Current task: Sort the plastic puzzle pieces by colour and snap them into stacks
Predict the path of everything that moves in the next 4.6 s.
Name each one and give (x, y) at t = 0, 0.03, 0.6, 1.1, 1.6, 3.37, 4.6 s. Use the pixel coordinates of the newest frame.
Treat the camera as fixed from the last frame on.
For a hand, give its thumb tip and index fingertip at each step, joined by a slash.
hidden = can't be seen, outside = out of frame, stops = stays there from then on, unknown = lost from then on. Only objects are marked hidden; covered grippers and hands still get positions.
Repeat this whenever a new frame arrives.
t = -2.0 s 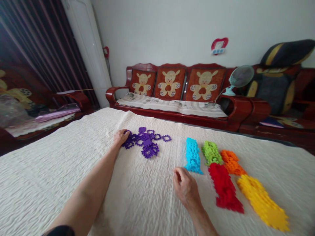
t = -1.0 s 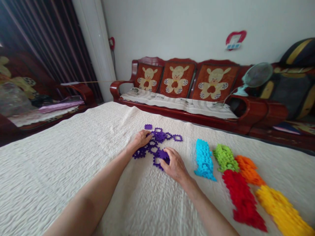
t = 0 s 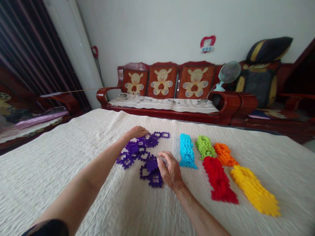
pile of purple puzzle pieces: (143, 156) (143, 156) (148, 159) (148, 160) (145, 161) (146, 165) (145, 165)
purple open-frame puzzle piece: (165, 135) (165, 135) (166, 135) (163, 146) (168, 147) (159, 148) (162, 153)
left hand: (149, 130)/(148, 133) (149, 129)/(147, 133) (160, 139)/(166, 139) (157, 135)/(159, 136) (149, 140)/(153, 141) (133, 145)/(136, 143) (129, 147)/(132, 147)
right hand: (160, 158)/(158, 156) (161, 158)/(158, 155) (163, 156)/(161, 154) (163, 156)/(162, 151) (155, 160)/(160, 148) (158, 160)/(160, 151) (163, 162)/(166, 154)

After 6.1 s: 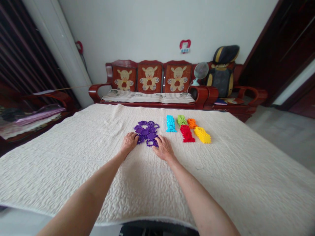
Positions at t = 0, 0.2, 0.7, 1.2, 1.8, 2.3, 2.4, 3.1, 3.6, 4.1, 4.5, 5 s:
pile of purple puzzle pieces: (147, 132) (147, 132) (146, 133) (145, 132) (146, 132) (145, 131) (144, 132) (146, 134) (147, 135) (147, 138) stops
left hand: (138, 136)/(138, 137) (138, 136)/(138, 136) (138, 136)/(138, 136) (138, 136)/(138, 136) (137, 135)/(138, 136) (135, 124)/(137, 126) (137, 123)/(138, 123) (141, 125)/(143, 122) (142, 124)/(145, 123) (143, 124)/(145, 124) (147, 123)/(148, 123) (140, 120)/(142, 120)
right hand: (153, 146)/(155, 139) (153, 146)/(155, 139) (154, 146)/(154, 139) (155, 146)/(155, 139) (155, 146)/(154, 140) (156, 146)/(157, 137) (156, 147)/(157, 137) (150, 128)/(152, 122) (153, 124)/(154, 124) (155, 122)/(155, 126) (156, 125)/(155, 124) (157, 125)/(155, 123)

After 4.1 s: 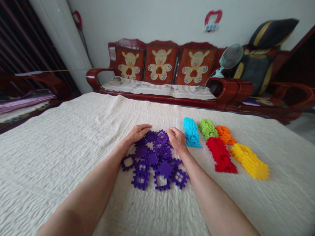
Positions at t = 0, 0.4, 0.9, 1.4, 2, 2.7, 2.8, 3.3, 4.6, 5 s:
purple open-frame puzzle piece: hidden (164, 133) (165, 132) (165, 133) (165, 132) (165, 131) (165, 131) (166, 131) (167, 131) (168, 122)
left hand: (149, 129)/(151, 128) (154, 128)/(157, 127) (145, 122)/(147, 121) (141, 121)/(144, 120) (138, 117)/(138, 116) (138, 117)/(137, 115) (137, 117)/(137, 115) (138, 117)/(137, 115) (140, 118)/(140, 117) (141, 119)/(142, 118)
right hand: (168, 130)/(166, 133) (168, 133)/(166, 130) (170, 133)/(167, 129) (168, 135)/(166, 130) (167, 136)/(162, 130) (161, 133)/(163, 127) (162, 133)/(163, 126) (162, 133)/(163, 126) (163, 134)/(165, 127) (166, 126)/(166, 119)

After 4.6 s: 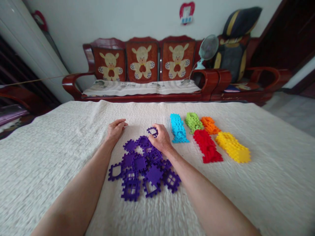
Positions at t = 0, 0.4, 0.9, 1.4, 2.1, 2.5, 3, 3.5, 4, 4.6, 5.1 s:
purple open-frame puzzle piece: (153, 132) (154, 121) (156, 122) stops
purple open-frame puzzle piece: hidden (156, 141) (156, 141) (156, 141) (148, 137) (155, 122) stops
purple cut-out puzzle piece: (143, 141) (143, 141) (143, 141) (143, 141) (143, 141) (143, 141) (143, 141) (141, 141) (150, 132) stops
right hand: (151, 134)/(152, 127) (153, 125)/(153, 118) (156, 126)/(156, 121) (152, 141)/(152, 136) (148, 138)/(144, 133) (157, 125)/(155, 123) (149, 135)/(144, 130) (142, 145)/(137, 139) (150, 137)/(148, 130) stops

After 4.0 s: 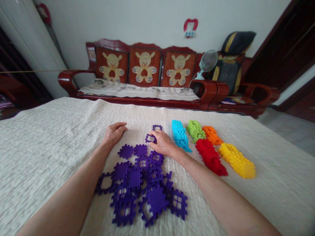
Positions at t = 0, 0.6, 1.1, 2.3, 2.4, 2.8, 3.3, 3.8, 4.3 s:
purple cut-out puzzle piece: (151, 138) (151, 139) (152, 139) (156, 126) stops
solid purple puzzle piece: (141, 150) (141, 150) (141, 150) (141, 150) (141, 150) (141, 150) (141, 150) (141, 149) (146, 142)
right hand: (150, 143)/(148, 136) (149, 143)/(148, 136) (149, 143)/(148, 137) (158, 131)/(153, 125) (158, 131)/(154, 126) (159, 132)/(154, 125) (155, 135)/(149, 127) (144, 148)/(144, 146) (150, 144)/(148, 141)

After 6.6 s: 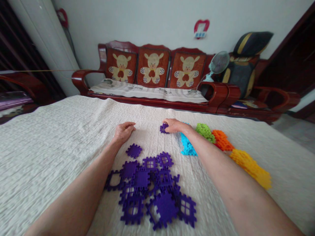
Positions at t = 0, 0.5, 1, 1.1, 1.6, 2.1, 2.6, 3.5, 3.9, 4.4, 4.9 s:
purple window puzzle piece: (165, 159) (165, 159) (165, 159) (168, 159) (167, 161) (165, 161) (167, 159) (173, 148) (171, 132) (165, 126) (166, 128)
right hand: (167, 131)/(162, 126) (166, 132)/(160, 122) (161, 158)/(160, 150) (161, 156)/(161, 150) (161, 163)/(162, 154) (157, 166)/(161, 153) (165, 164)/(162, 152) (170, 152)/(171, 143) (170, 136)/(167, 127) (165, 129)/(161, 122) (167, 150)/(164, 148)

